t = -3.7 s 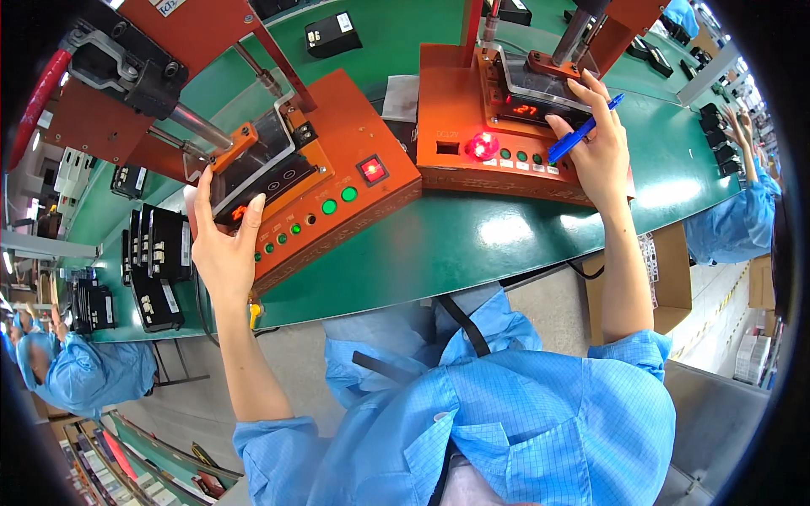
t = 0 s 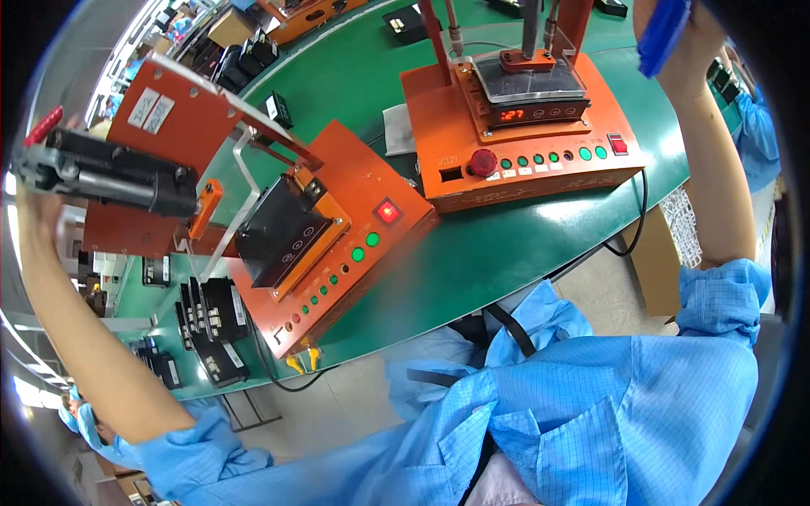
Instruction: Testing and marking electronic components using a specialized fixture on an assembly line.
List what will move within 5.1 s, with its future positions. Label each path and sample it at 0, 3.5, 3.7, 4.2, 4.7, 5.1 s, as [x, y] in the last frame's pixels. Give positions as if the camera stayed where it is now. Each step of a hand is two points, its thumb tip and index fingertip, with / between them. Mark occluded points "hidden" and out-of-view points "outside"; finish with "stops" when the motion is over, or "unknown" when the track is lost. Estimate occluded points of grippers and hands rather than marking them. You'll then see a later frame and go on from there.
blue pen: hidden [663, 48] [648, 58] [625, 74] [613, 82] [608, 86]
black electronic module: [224, 307] [261, 368] [261, 298] [273, 239] [282, 230] [287, 224]
red-handled clamp lever: [43, 126] [68, 250] stops
left hand: [31, 185]/[35, 179] [233, 406]/[237, 371] [238, 340]/[252, 321] [261, 251]/[296, 246] [278, 248]/[256, 226] [275, 242]/[255, 216]

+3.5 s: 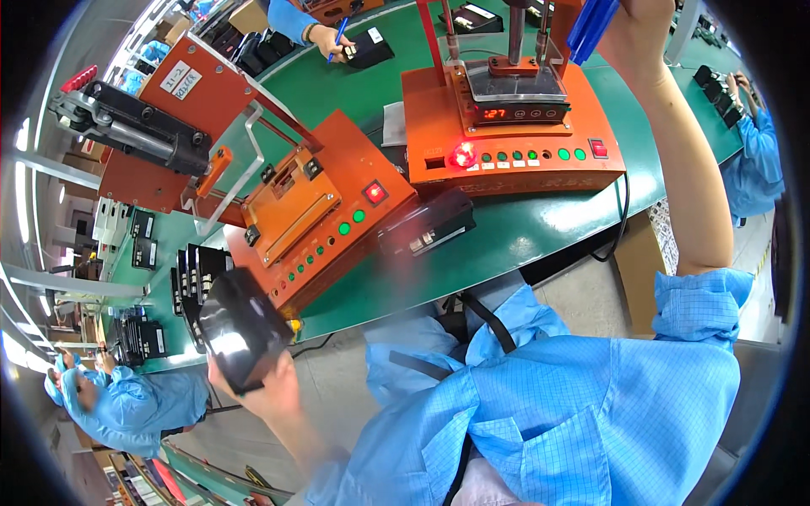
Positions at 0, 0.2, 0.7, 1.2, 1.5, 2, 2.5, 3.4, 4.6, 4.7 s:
blue pen: [591, 28] [593, 46] [594, 73] [594, 87] [593, 93] [609, 139] [538, 309] [366, 28] [647, 230] [619, 205]
black electronic module: [516, 99] [516, 99] [516, 99] [516, 99] [508, 87] [523, 97] [518, 256] [435, 264] [437, 256] [437, 255]
black electronic module: [243, 329] [252, 264] [274, 208] [282, 200] [286, 198] [282, 210] stops
black electronic module: hidden hidden hidden hidden hidden hidden hidden [425, 31] [520, 160] [511, 118]
left hand: [211, 358]/[221, 327] [225, 296]/[241, 281] [258, 216]/[289, 217] [273, 215]/[256, 195] [272, 212]/[258, 188] [224, 216]/[207, 195] [95, 176]/[99, 144] [457, 285]/[401, 253] [501, 145]/[470, 125] [488, 91]/[463, 95]

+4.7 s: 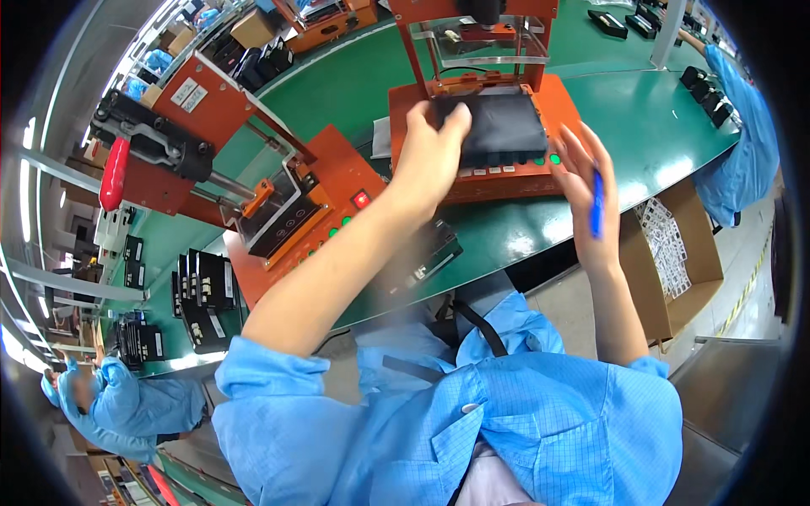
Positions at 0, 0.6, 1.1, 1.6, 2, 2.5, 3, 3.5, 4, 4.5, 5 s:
blue pen: [596, 205] [596, 124] [612, 79] [627, 16] [503, 257] [480, 248] [479, 253] [444, 215] [475, 224] [548, 267] [562, 266]
black electronic module: [416, 226] [416, 226] [416, 226] [416, 226] [412, 229] [408, 224] [411, 225] [402, 232] [414, 233] [150, 265] [177, 225]
black electronic module: [424, 257] [424, 257] [424, 257] [424, 257] [424, 259] [417, 258] [420, 258] [417, 261] [436, 260] [137, 276] [160, 237]
black electronic module: [491, 128] [504, 100] [509, 103] [494, 104] stops
left hand: [468, 103]/[448, 107] [484, 93]/[471, 69] [498, 110]/[481, 74] [396, 298]/[336, 246] [441, 267]/[370, 233] [432, 265]/[363, 234] [433, 267]/[364, 235] [433, 267]/[368, 234] [438, 272]/[371, 242] [162, 268]/[129, 288] [233, 162]/[228, 159]
right hand: [576, 165]/[576, 125] [575, 78]/[571, 59] unknown

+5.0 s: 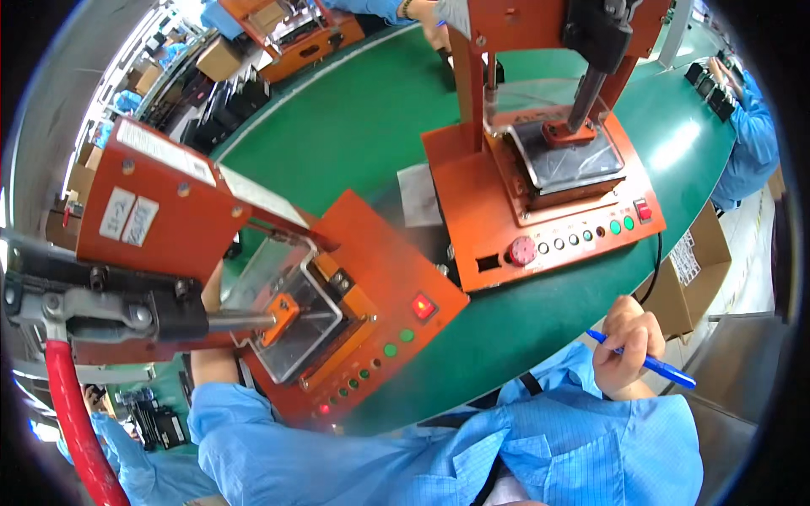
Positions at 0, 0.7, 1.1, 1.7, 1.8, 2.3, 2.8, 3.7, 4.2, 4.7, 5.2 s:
blue pen: [643, 361] [614, 400] [594, 427] [375, 301] [350, 294] [352, 294] [356, 289] [354, 291] [611, 194] [610, 176] [609, 162]
black electronic module: [149, 400] [156, 376] stops
left hand: [215, 235]/[209, 231] outside/[345, 500] [305, 496]/[278, 480] [252, 350]/[258, 315] [257, 351]/[263, 317] [266, 360]/[273, 327] [271, 362]/[274, 329] [266, 357]/[269, 326] [250, 366]/[254, 328] [263, 364]/[258, 330] [259, 365]/[257, 328]
right hand: [638, 331]/[612, 348] [589, 378]/[576, 391] [574, 410]/[562, 401] [359, 322]/[317, 287] [345, 312]/[299, 285] [343, 313]/[301, 291] [348, 309]/[303, 289] [350, 312]/[308, 289] [583, 190]/[589, 139] [581, 168]/[577, 127] [584, 158]/[577, 116]

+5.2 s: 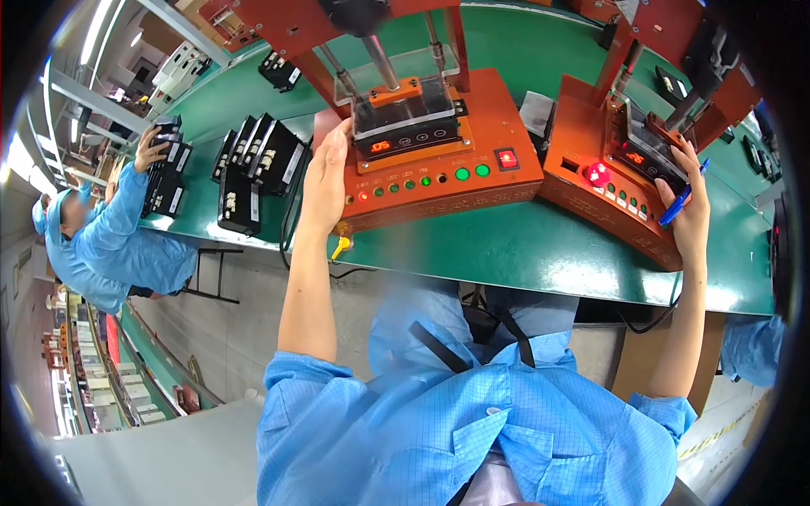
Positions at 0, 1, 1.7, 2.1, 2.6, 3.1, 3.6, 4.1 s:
blue pen: [682, 197] [666, 200] [680, 201] [673, 200] [671, 200] [678, 207] [676, 199] [681, 206]
left hand: [338, 138]/[350, 120] [324, 148]/[339, 129] [339, 142]/[353, 127] [327, 148]/[342, 128] [330, 148]/[350, 131] [344, 142]/[354, 121] [325, 146]/[343, 127] [337, 143]/[352, 128]
right hand: [666, 181]/[677, 149] [647, 193]/[663, 159] [662, 183]/[672, 152] [655, 184]/[664, 151] [651, 192]/[666, 159] [665, 185]/[675, 154] [655, 184]/[666, 152] [664, 183]/[674, 152]

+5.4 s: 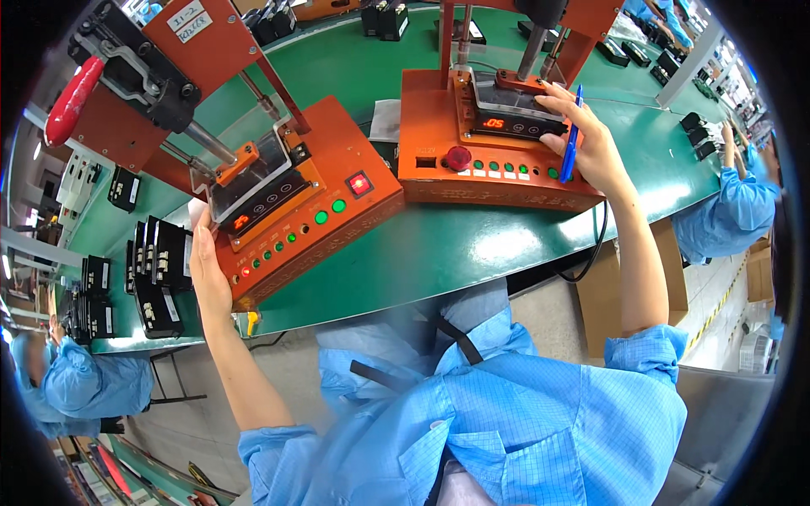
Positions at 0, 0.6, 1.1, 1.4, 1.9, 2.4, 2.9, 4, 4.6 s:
blue pen: [572, 139] [563, 135] [562, 138] stops
left hand: [201, 227]/[216, 202] [203, 218]/[218, 191] [238, 221]/[220, 197] [273, 222]/[210, 183] [271, 206]/[216, 176] [273, 206]/[219, 177] [280, 202]/[219, 176] [297, 189]/[219, 184] [282, 205]/[215, 188]
right hand: [551, 136]/[544, 98] [541, 136]/[543, 96] [532, 126]/[547, 90] stops

